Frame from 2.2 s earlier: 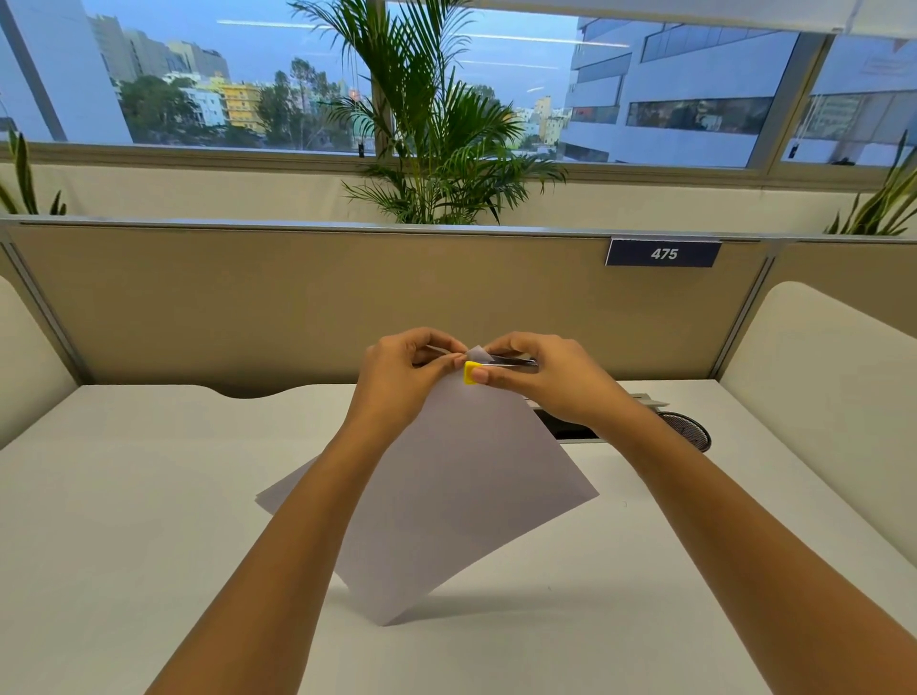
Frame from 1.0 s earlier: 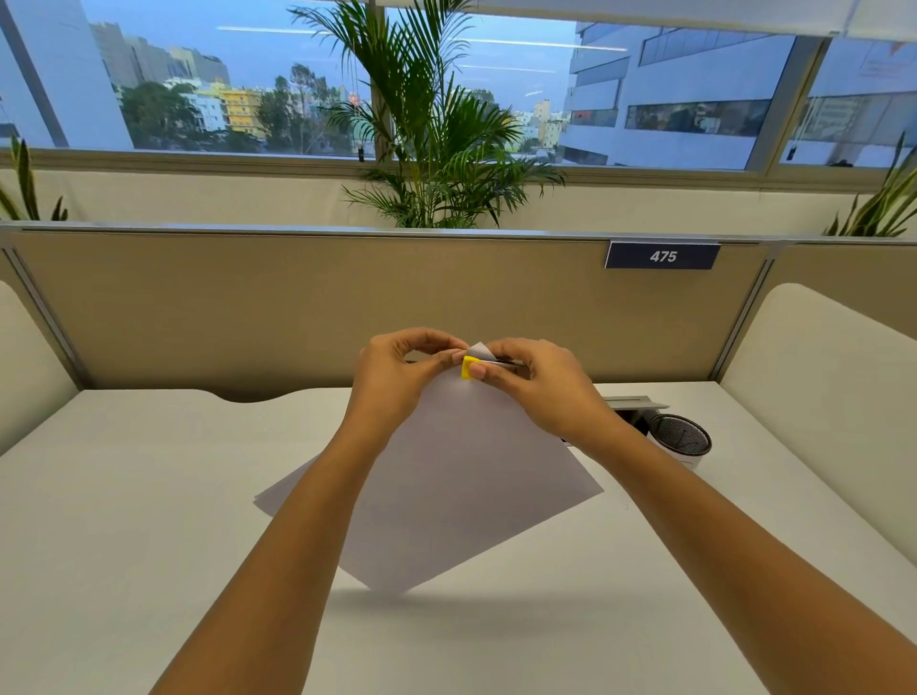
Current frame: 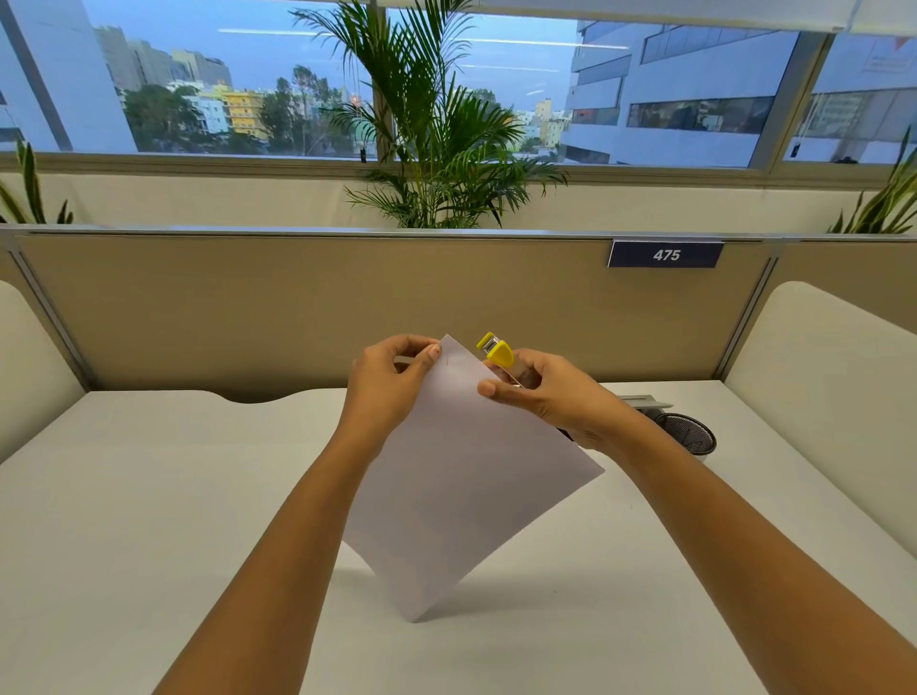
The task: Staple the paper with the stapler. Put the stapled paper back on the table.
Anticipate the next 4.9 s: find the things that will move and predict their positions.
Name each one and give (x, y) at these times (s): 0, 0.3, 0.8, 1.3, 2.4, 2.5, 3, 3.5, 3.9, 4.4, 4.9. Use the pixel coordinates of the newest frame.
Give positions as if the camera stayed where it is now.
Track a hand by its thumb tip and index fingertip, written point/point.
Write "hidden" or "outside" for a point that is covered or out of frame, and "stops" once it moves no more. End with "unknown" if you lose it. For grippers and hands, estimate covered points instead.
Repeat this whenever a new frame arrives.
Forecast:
white paper sheets: (451, 480) (459, 479) (460, 470) (455, 462) (462, 448) (462, 449) (464, 433) (479, 401) (488, 392) (499, 396) (450, 361)
yellow and silver stapler: (503, 358) (503, 356) (538, 329) (613, 394) (683, 513) (684, 513) (690, 530) stops
left hand: (436, 341)/(442, 344) (436, 341)/(441, 341) (432, 351)/(436, 352) (424, 353)/(426, 346) (426, 351)/(423, 345) (425, 349)/(422, 344) (411, 327)/(424, 325) (365, 255)/(364, 238) (340, 200)/(332, 179) (320, 180)/(294, 146) (421, 246)/(444, 228)
right hand: (472, 387)/(488, 387) (478, 378)/(505, 388) (523, 344)/(517, 333) (600, 397)/(613, 392) (681, 527)/(704, 533) (677, 524)/(708, 524) (547, 402)/(558, 386) (585, 328)/(583, 321) (620, 304)/(609, 288) (648, 285)/(649, 277) (405, 344)/(417, 273)

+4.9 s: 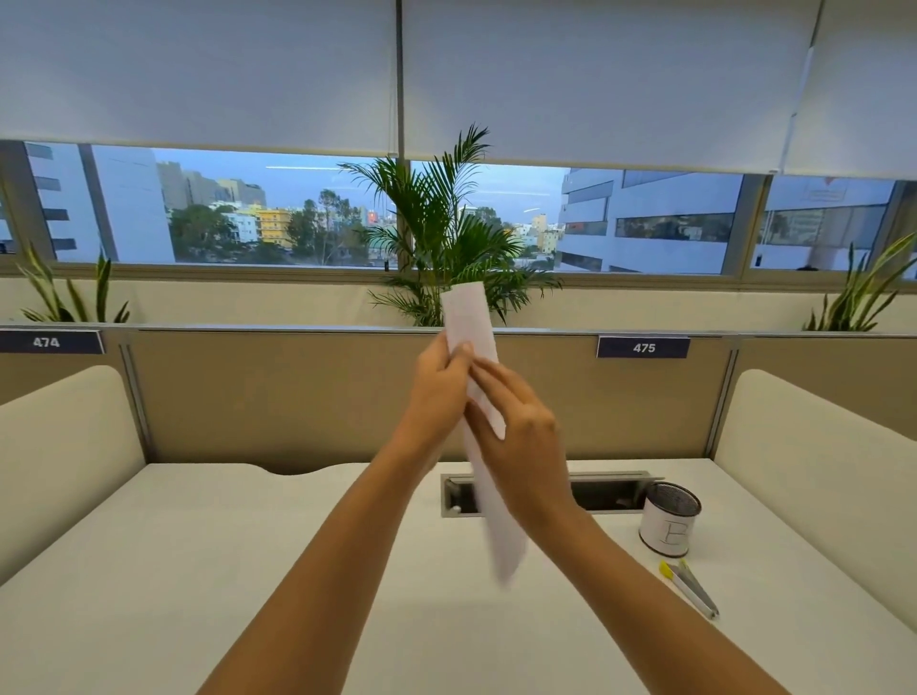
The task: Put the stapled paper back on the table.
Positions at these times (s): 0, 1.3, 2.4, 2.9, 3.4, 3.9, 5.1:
white paper sheets: (484, 408) (470, 448) (455, 465) (380, 465) (364, 485) (334, 515) (331, 525)
left hand: (467, 341)/(479, 331) (391, 344)/(403, 330) (473, 457)/(434, 395) (313, 420)/(319, 409) (299, 492)/(300, 487) (260, 525)/(270, 517) (253, 539)/(255, 532)
right hand: (460, 396)/(466, 356) (567, 317)/(560, 316) (452, 363)/(450, 361) (421, 421)/(425, 429) (393, 491)/(405, 486) (369, 512)/(381, 504) (370, 529)/(384, 514)

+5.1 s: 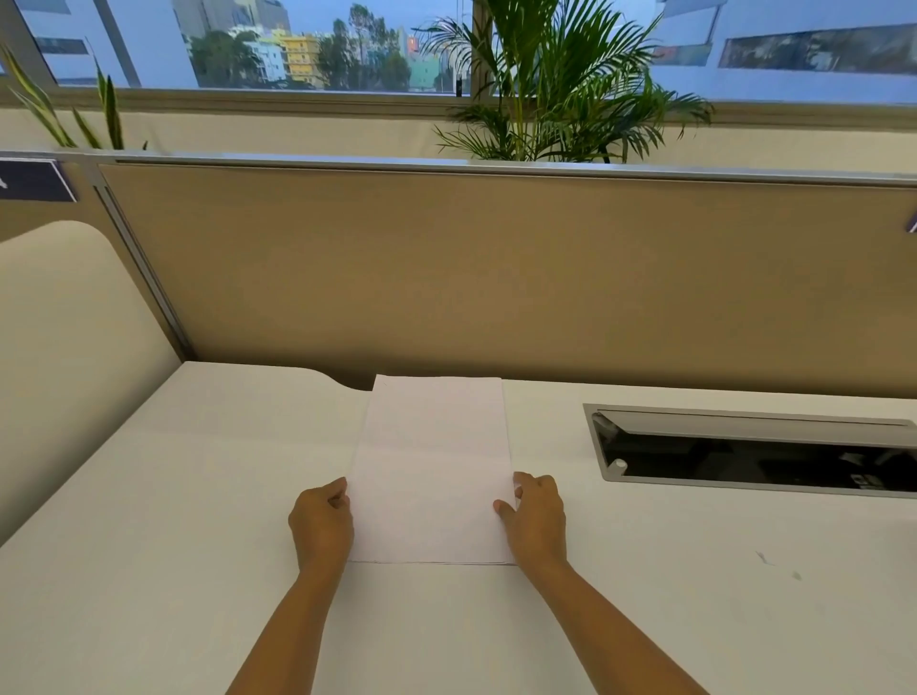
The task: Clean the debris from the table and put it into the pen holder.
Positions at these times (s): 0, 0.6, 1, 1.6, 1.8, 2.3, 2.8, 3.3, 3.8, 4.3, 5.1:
tiny staple scrap: (797, 575) (797, 575) (793, 575) (789, 576) (797, 570) outside hidden hidden hidden hidden outside
left hand: (335, 500)/(336, 483) (443, 539)/(433, 504) (622, 555)/(610, 519) (682, 557)/(656, 514) (677, 556)/(655, 514) stops
right hand: (502, 495)/(517, 470) (630, 506)/(623, 489) (839, 589)/(823, 572) (810, 578)/(799, 574) (825, 571)/(811, 568) outside outside outside outside outside outside

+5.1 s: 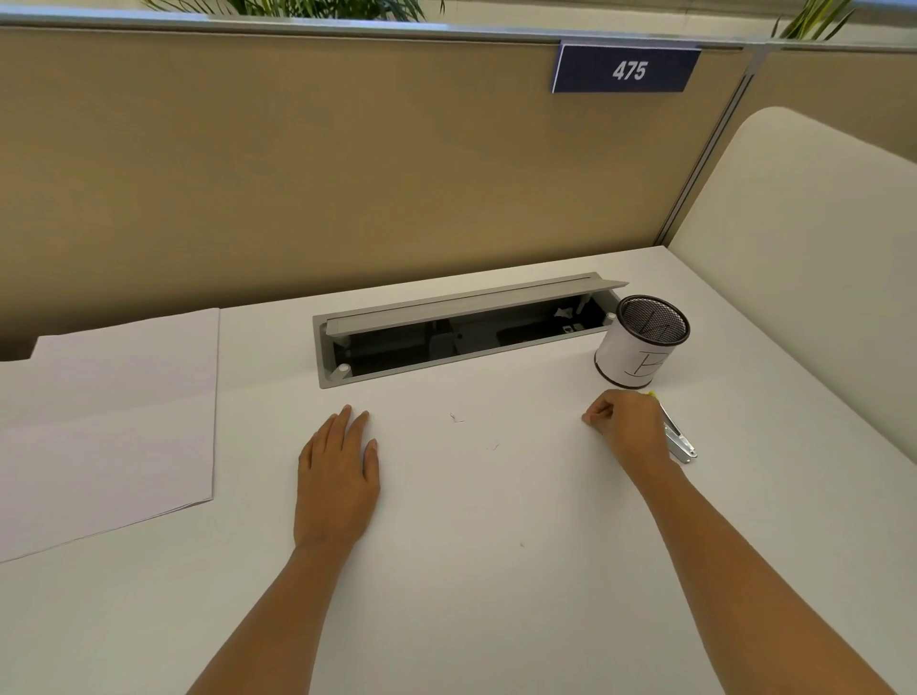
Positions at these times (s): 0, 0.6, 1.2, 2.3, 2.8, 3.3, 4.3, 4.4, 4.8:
tiny staple scrap: (585, 418) (596, 398) (659, 320) hidden hidden hidden hidden hidden hidden
bent staple scrap: (454, 418) (454, 418) (454, 418) (454, 418) (448, 417) (436, 418) (659, 316) hidden hidden
right hand: (594, 417)/(595, 419) (600, 393)/(598, 399) (669, 315)/(665, 315) (462, 414)/(465, 398) (450, 409)/(454, 404) (446, 414)/(442, 412) (674, 315)/(667, 316) (668, 315)/(660, 312) (519, 521)/(519, 510)

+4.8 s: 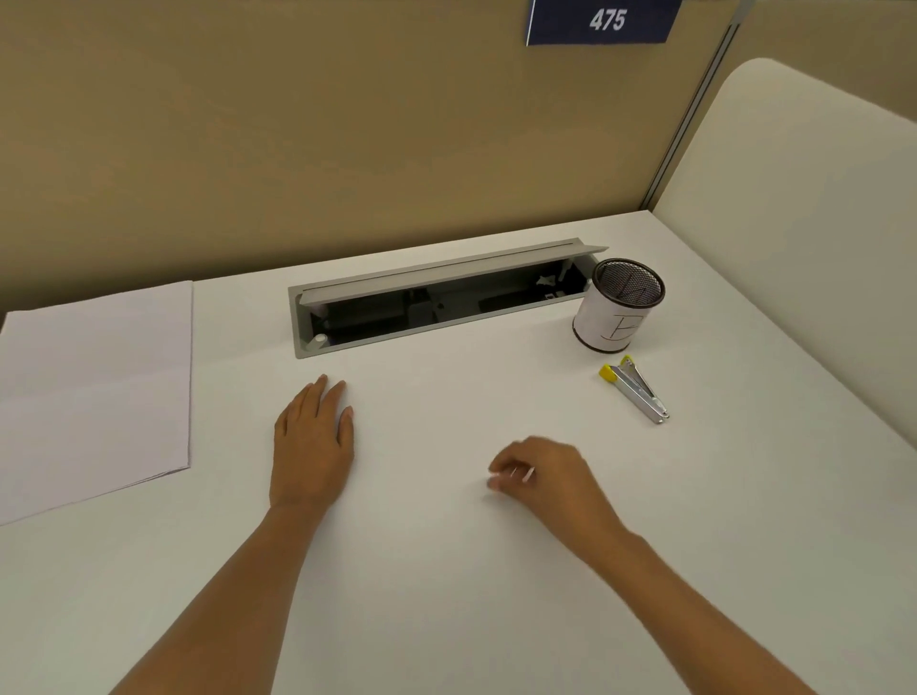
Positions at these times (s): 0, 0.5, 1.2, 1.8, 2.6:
tiny debris speck: hidden hidden (500, 499) (509, 442) (616, 283)
right hand: (491, 481)/(491, 471) (488, 492)/(494, 495) (499, 498)/(501, 489) (514, 442)/(511, 443) (638, 279)/(622, 280)

